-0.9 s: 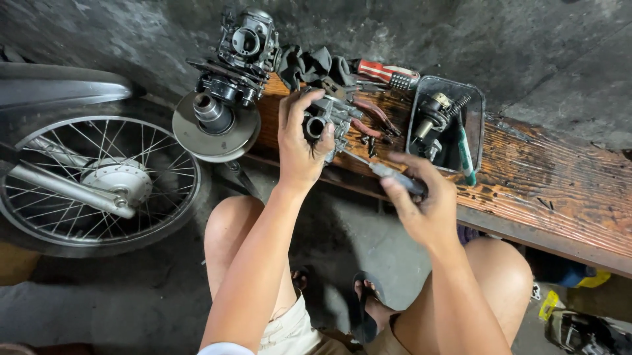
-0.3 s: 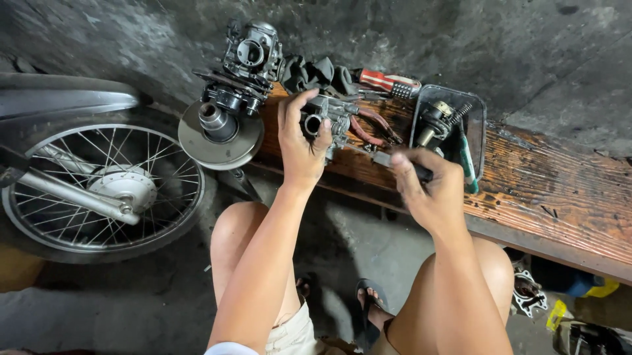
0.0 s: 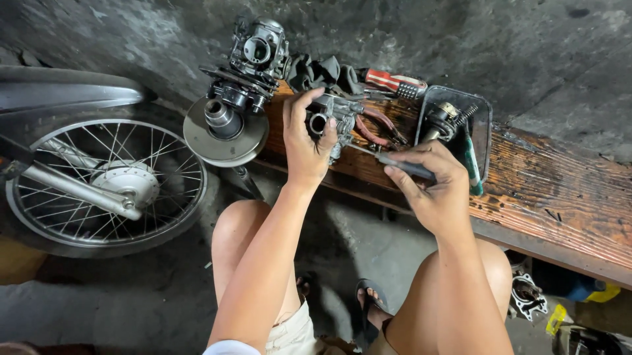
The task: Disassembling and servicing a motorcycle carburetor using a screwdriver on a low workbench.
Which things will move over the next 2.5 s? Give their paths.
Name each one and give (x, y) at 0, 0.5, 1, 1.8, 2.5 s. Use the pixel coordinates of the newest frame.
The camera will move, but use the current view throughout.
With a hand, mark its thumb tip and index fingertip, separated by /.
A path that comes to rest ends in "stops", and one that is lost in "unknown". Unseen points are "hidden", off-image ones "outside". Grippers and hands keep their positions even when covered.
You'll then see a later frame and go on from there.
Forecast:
right hand: (386, 164)/(390, 156) (384, 168)/(397, 161) (396, 159)/(398, 181) (401, 156)/(402, 140) (385, 172)/(411, 134)

